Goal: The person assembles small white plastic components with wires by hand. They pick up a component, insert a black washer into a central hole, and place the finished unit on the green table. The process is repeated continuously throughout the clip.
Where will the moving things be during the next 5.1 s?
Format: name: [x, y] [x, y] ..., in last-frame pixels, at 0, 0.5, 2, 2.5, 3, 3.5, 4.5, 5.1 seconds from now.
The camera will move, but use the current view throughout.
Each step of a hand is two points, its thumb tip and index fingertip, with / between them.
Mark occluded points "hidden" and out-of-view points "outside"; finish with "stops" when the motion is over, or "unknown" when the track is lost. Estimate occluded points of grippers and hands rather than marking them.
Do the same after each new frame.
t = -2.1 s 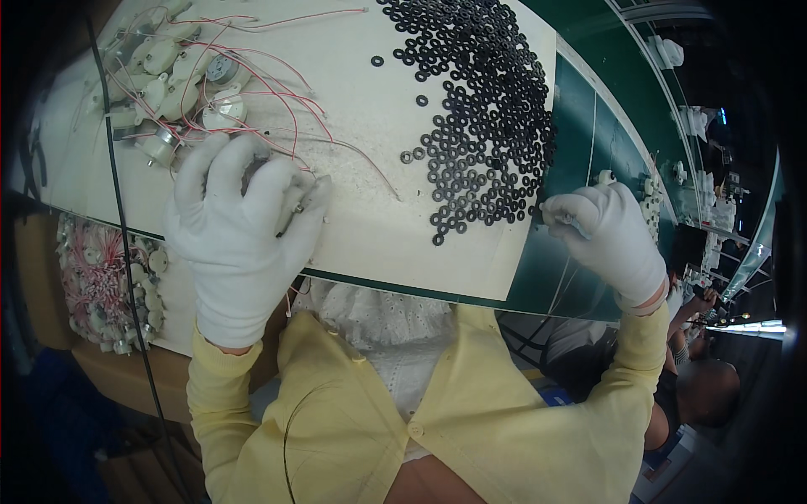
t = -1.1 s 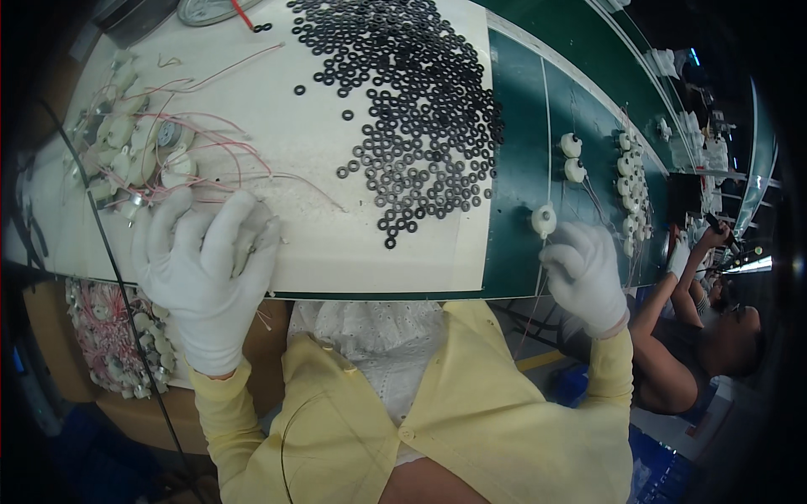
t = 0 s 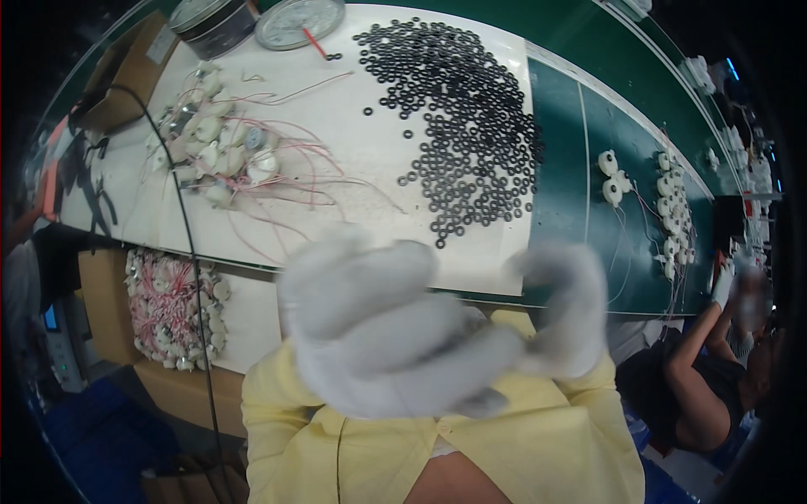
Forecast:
white plastic motor with wires: [423, 298] [604, 265] [537, 213] [536, 223] [585, 229] [595, 221] [612, 185] [612, 185]
white plastic motor with wires: hidden hidden hidden [340, 182] [337, 183] [338, 199] [331, 257] [346, 258]
left hand: [490, 416]/[473, 324] [270, 148]/[262, 129] [339, 169]/[333, 150] [337, 178]/[335, 147] [333, 178]/[334, 146] [338, 197]/[341, 161] [319, 275]/[307, 222] [344, 263]/[331, 216]
right hand: [499, 310]/[513, 264] [653, 243]/[589, 218] [540, 230]/[542, 201] [533, 236]/[546, 219] [591, 228]/[592, 207] [585, 232]/[593, 214] [644, 186]/[644, 167] [627, 161]/[626, 135]

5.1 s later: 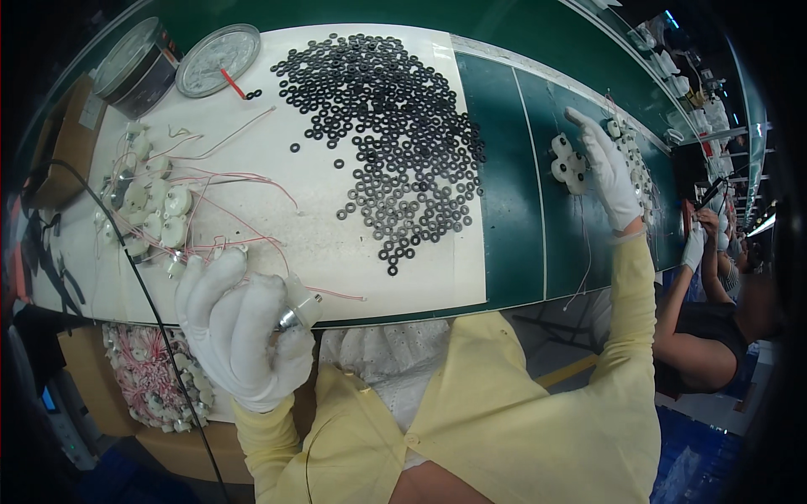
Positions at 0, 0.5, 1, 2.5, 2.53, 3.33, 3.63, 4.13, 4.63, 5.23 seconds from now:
white plastic motor with wires: [298, 315] [301, 307] [305, 316] [583, 243] [577, 248] [508, 229] [520, 224] [493, 214] [503, 222] [516, 216]
white plastic motor with wires: hidden hidden hidden [251, 256] [253, 256] [277, 279] [305, 272] [308, 270] [306, 270] [300, 267]
left hand: [297, 321]/[273, 275] [288, 329]/[268, 261] [318, 310]/[281, 280] [250, 248]/[233, 225] [251, 249]/[234, 225] [277, 273]/[257, 239] [298, 273]/[284, 234] [304, 273]/[289, 233] [301, 275]/[287, 233] [301, 264]/[287, 229]
right hand: [575, 139]/[570, 112] [514, 181]/[521, 169] [559, 133]/[566, 91] [613, 202]/[596, 224] [599, 200]/[587, 226] [508, 236]/[509, 201] [515, 224]/[507, 202] [504, 224]/[488, 195] [523, 228]/[499, 215] [518, 231]/[505, 199]

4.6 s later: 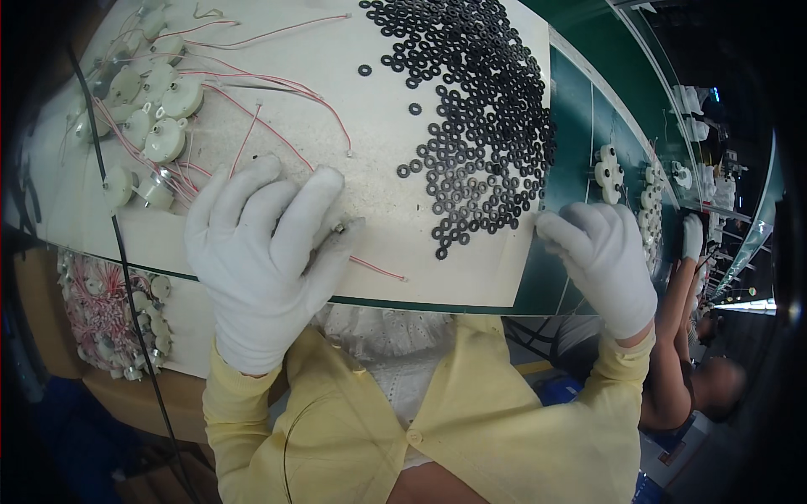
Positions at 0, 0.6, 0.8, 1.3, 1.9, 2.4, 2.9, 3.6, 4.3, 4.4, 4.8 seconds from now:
white plastic motor with wires: [612, 194] [612, 194] [612, 194] [612, 194] [612, 194] [612, 194] [612, 194] [612, 194] [652, 210] [660, 205] [660, 205]
white plastic motor with wires: [546, 229] [556, 226] [555, 225] [550, 221] [548, 221] [546, 240] [542, 249] [598, 195] stops
white plastic motor with wires: [335, 227] [329, 221] [327, 221] [328, 221] [327, 221] [327, 221] [326, 221] [316, 222] [282, 275] [279, 275] [281, 263]
left hand: [321, 228]/[327, 175] [325, 215]/[331, 170] [326, 214]/[330, 171] [327, 214]/[328, 171] [326, 212]/[331, 170] [324, 214]/[329, 170] [324, 216]/[328, 171] [326, 216]/[323, 171] [294, 264]/[247, 214] [290, 265]/[244, 213] [275, 254]/[248, 200]
right hand: [561, 242]/[548, 222] [554, 242]/[553, 206] [557, 240]/[554, 208] [560, 232]/[555, 217] [565, 231]/[553, 219] [547, 247]/[552, 222] [538, 253]/[555, 237] [590, 248]/[596, 233] [620, 221]/[630, 195] [631, 220]/[636, 194] [616, 221]/[616, 200]

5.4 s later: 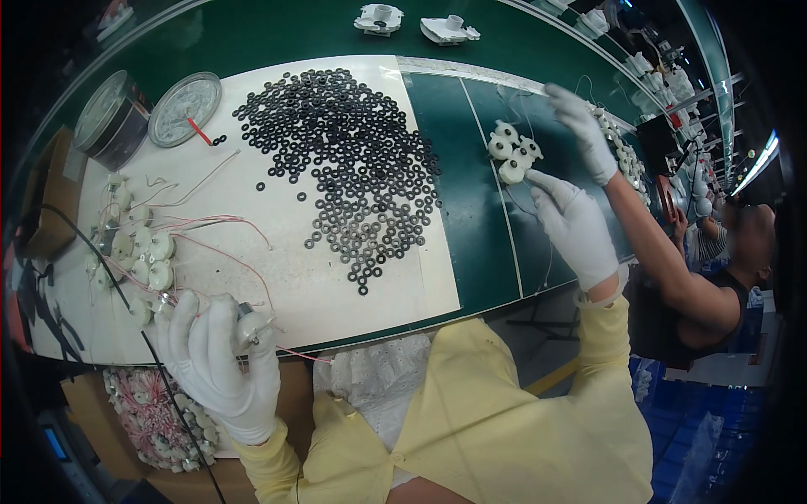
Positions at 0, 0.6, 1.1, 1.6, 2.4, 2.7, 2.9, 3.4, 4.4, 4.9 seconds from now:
white plastic motor with wires: [499, 147] [497, 150] hidden hidden [475, 119] stops
white plastic motor with wires: [511, 171] [501, 163] [494, 157] [494, 149] [493, 135] stops
white plastic motor with wires: [253, 329] [262, 334] [273, 332] [269, 339] [479, 322] [579, 250] [491, 225] [474, 203] [460, 220] [497, 198]
white plastic motor with wires: hidden hidden hidden hidden hidden hidden hidden [197, 251] [217, 265] [215, 266]
white plastic motor with wires: [506, 132] [489, 128] hidden hidden [478, 103] stops
left hand: [250, 324]/[220, 298] [269, 325]/[231, 305] [279, 324]/[245, 301] [278, 329]/[238, 306] [327, 368]/[315, 315] [172, 275]/[147, 254] [165, 240]/[146, 218] [197, 251]/[182, 228] [216, 267]/[197, 242] [221, 269]/[199, 240]
right hand: [537, 195]/[531, 179] [477, 169]/[495, 107] [474, 164]/[482, 142] [468, 121]/[468, 87] [536, 350]/[427, 303] [604, 221]/[513, 224] [480, 239]/[475, 202] [477, 200]/[465, 185] [455, 227]/[458, 210] [511, 183]/[512, 167]

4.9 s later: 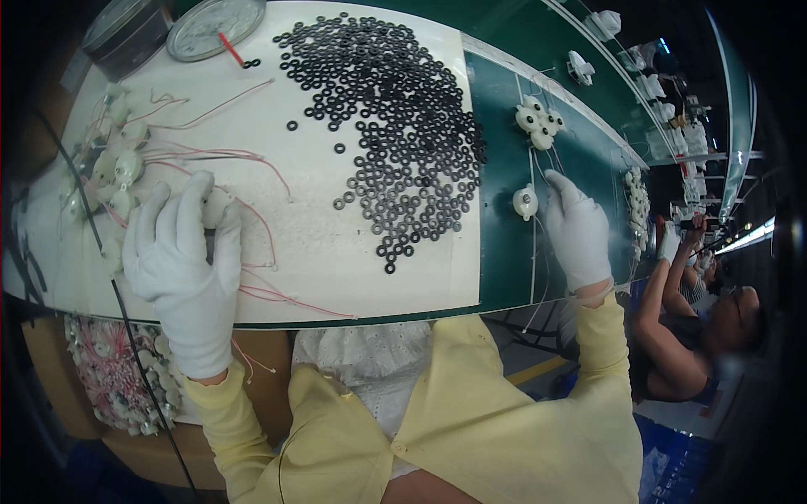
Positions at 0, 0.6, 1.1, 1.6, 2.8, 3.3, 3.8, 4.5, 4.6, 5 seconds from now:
white plastic motor with wires: [525, 202] [553, 162] [557, 156] stops
white plastic motor with wires: [217, 208] [193, 233] [298, 362] [501, 247] hidden [495, 227] [491, 218] [500, 238] [499, 238] [488, 239]
white plastic motor with wires: hidden hidden hidden [129, 237] [192, 222] [220, 224] [218, 227] stops
left hand: [222, 212]/[205, 173] [203, 231]/[172, 195] [259, 390]/[202, 281] [140, 229]/[121, 204] [190, 218]/[178, 185] [214, 222]/[204, 188] stops
right hand: [542, 191]/[547, 176] [546, 168]/[560, 150] [392, 348]/[379, 312] [502, 254]/[492, 232] [605, 299]/[585, 274] [498, 236]/[495, 210] [492, 226]/[494, 202] [499, 236]/[500, 221] [497, 241]/[499, 222] [488, 248]/[494, 225]

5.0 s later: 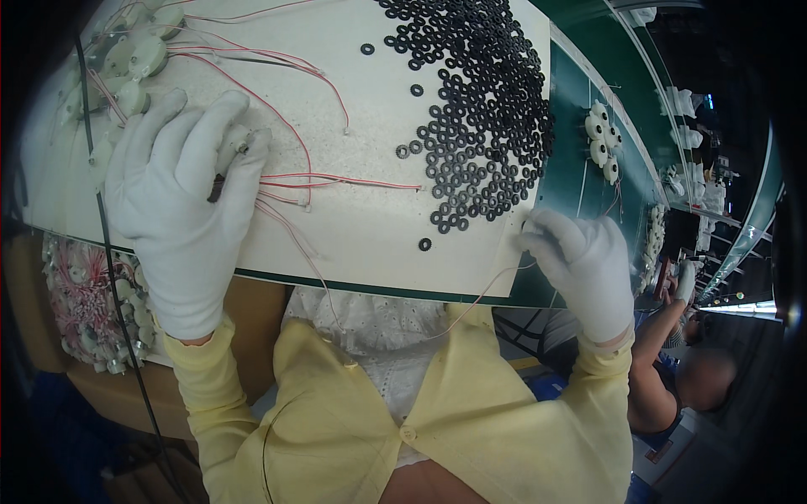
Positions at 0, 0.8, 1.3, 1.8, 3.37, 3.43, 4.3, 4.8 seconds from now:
white plastic motor with wires: [530, 231] [561, 231] [600, 209] [614, 179] [612, 162] [612, 163] [618, 168] [618, 168]
white plastic motor with wires: [236, 146] [228, 145] [222, 150] [226, 148] [220, 152] [220, 149] [546, 313] [472, 261]
left hand: [235, 138]/[233, 97] [236, 138]/[231, 97] [234, 139]/[225, 99] [237, 141]/[228, 99] [226, 143]/[222, 97] [225, 145]/[219, 99] [291, 164]/[291, 114] [177, 144]/[167, 103]
right hand: [526, 240]/[540, 218] [547, 236]/[565, 213] [587, 218]/[601, 192] [603, 186]/[617, 163] [601, 178]/[616, 175] [597, 174]/[612, 171] [581, 245]/[511, 304] [466, 271]/[471, 237]

